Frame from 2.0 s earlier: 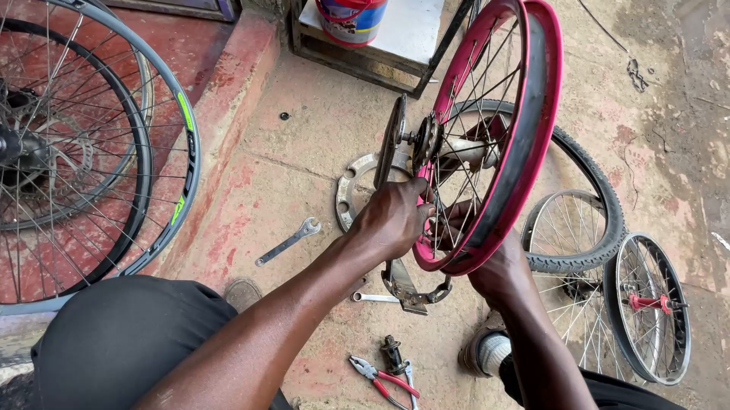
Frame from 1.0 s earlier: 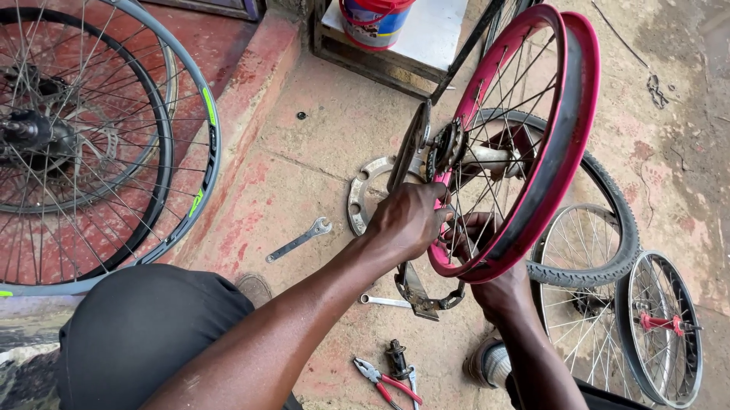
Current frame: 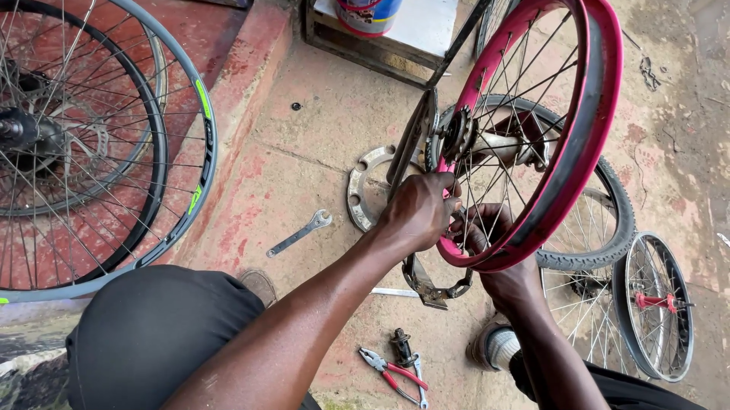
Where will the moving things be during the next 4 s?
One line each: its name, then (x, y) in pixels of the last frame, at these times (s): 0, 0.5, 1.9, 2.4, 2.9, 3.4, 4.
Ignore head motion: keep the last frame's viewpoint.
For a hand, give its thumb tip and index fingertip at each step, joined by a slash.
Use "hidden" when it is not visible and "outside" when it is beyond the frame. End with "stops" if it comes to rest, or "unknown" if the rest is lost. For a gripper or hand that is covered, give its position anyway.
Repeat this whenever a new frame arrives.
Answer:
pink bicycle wheel: (522, 134) (524, 133) (504, 138) stops
round metal spoke wrench: (459, 210) (458, 214) hidden (452, 218) (452, 226) (450, 214) (457, 225)
left hand: (456, 201)/(450, 199) (458, 206)/(453, 202) (444, 229)/(430, 229) (457, 229)/(449, 234) (440, 220)/(439, 218) (455, 227)/(443, 210) (440, 224)/(440, 214)
right hand: (462, 225)/(470, 216) (460, 225)/(470, 215) (461, 244)/(469, 241) (447, 235)/(452, 233) (459, 243)/(466, 239) stops

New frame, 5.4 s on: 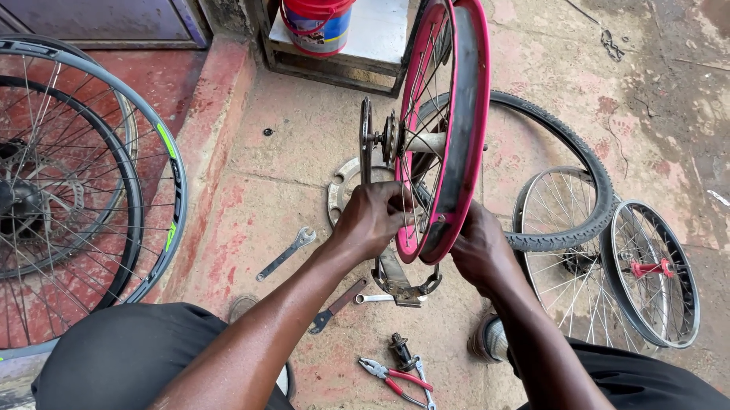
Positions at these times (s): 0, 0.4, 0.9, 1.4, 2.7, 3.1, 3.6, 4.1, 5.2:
left hand: (403, 212)/(409, 206) (405, 212)/(407, 212) (394, 206)/(398, 206) (404, 219)/(403, 224) (403, 238)/(397, 231) (402, 235)/(400, 228) (389, 233)/(407, 238) (403, 235)/(400, 222) (395, 210)/(399, 204)
right hand: (432, 221)/(435, 223) (420, 226)/(427, 223) (414, 218)/(418, 222) (421, 218)/(421, 214) (419, 227)/(415, 230) (416, 230)/(417, 229) (424, 226)/(427, 223) (421, 241)/(418, 224) (412, 234)/(421, 228)

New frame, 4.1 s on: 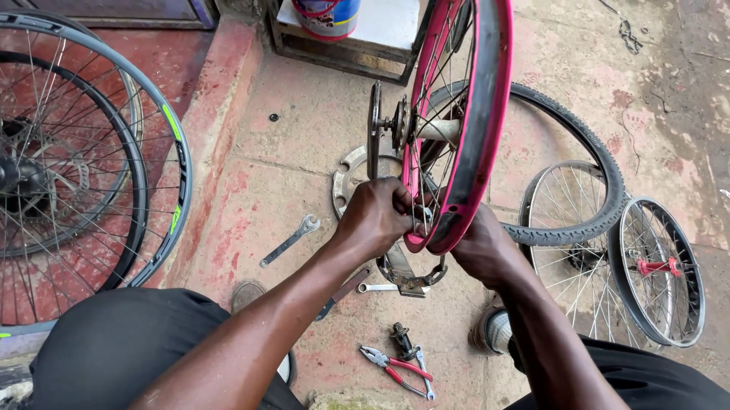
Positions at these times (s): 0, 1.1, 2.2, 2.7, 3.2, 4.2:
round metal spoke wrench: (422, 213) hidden (423, 214) (416, 217) (441, 212) (498, 200)
left hand: (410, 225)/(407, 212) (403, 200)/(407, 194) (404, 220)/(407, 214) (404, 217)/(409, 211) (387, 201)/(407, 201) (394, 166)/(399, 175)
right hand: (428, 232)/(426, 215) (419, 224)/(428, 219) (426, 232)/(426, 225) (419, 230)/(427, 220) (435, 226)/(432, 224) (519, 189)/(496, 176)

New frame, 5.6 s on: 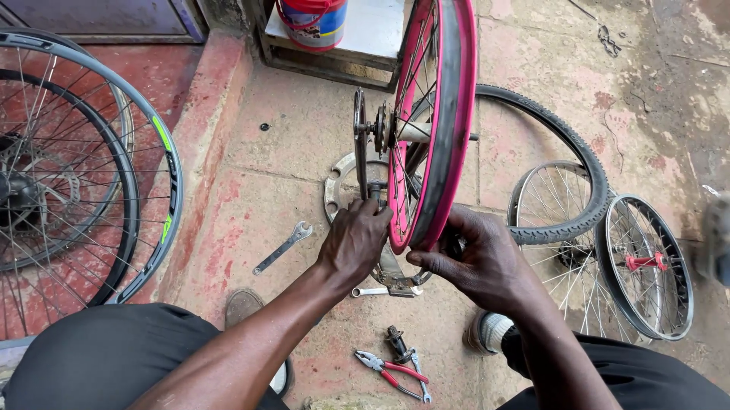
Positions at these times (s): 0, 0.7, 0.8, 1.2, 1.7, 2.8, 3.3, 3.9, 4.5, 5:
pink bicycle wheel: (431, 125) (429, 128) (432, 130) (431, 138) (429, 137) (431, 137) (430, 145) (431, 133) stops
left hand: (381, 230)/(383, 228) (380, 229)/(384, 225) (381, 224)/(385, 218) (385, 206)/(405, 197) (373, 159)/(400, 183) (387, 162)/(399, 159) (391, 172)/(415, 153) (374, 164)/(391, 175) (379, 163)/(400, 176) (408, 180)/(397, 184)
right hand: (407, 261)/(425, 253) (406, 260)/(425, 253) (407, 260)/(426, 255) (404, 266)/(426, 257) (449, 253)/(451, 232) (421, 260)/(438, 254) (420, 266)/(443, 255) (425, 268)/(429, 251) (427, 261)/(428, 247) (433, 259)/(436, 245)

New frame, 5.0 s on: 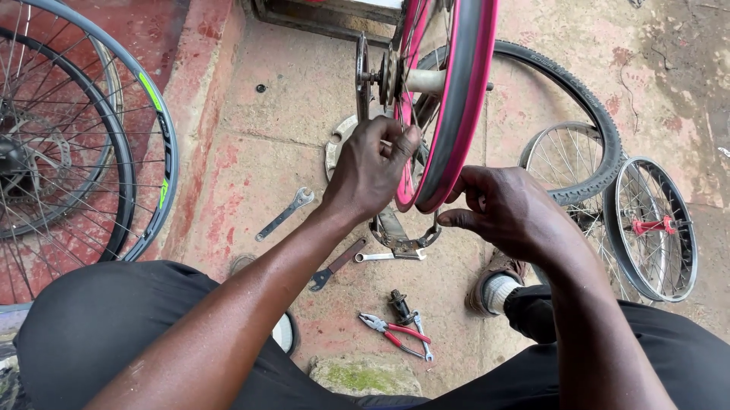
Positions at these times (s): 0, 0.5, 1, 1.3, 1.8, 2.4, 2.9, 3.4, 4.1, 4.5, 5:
left hand: (418, 132)/(405, 141) (398, 131)/(412, 163) (413, 113)/(432, 133) (393, 116)/(410, 148) (395, 123)/(397, 159) (386, 111)/(403, 126) (391, 116)/(406, 110) (395, 118)/(425, 111) (390, 121)/(401, 162) (414, 119)/(422, 158) (383, 147)/(396, 140)

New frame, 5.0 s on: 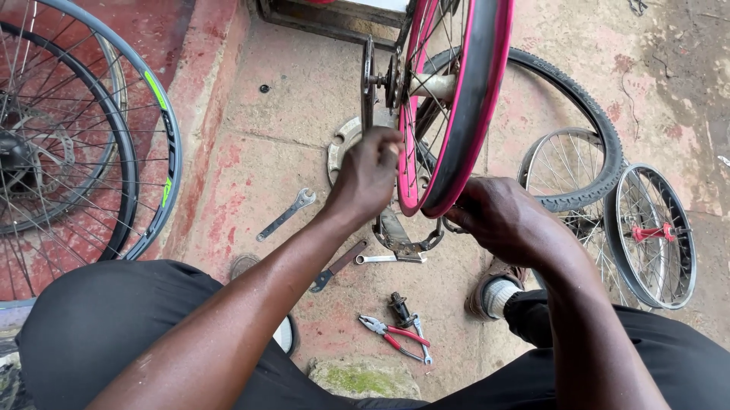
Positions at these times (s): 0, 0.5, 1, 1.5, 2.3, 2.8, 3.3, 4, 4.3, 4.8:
round metal spoke wrench: (454, 223) hidden hidden hidden (416, 169) (411, 169) (406, 169) (407, 171) stops
left hand: (388, 149)/(401, 142) (410, 167)/(415, 170) (403, 164)/(398, 167) (405, 161)/(402, 167) (405, 163)/(410, 168) (405, 168)/(403, 167) (411, 180)/(414, 157) (415, 176)/(419, 165) (405, 175)/(419, 154) (414, 175)/(408, 170)
right hand: (440, 209)/(446, 212) (445, 182)/(448, 187) (413, 165)/(418, 156) (405, 163)/(417, 155) (425, 175)/(421, 161) (410, 163)/(412, 156) (413, 173)/(414, 160) (412, 171)/(416, 156) (415, 166)/(413, 147) (415, 167)/(415, 153)

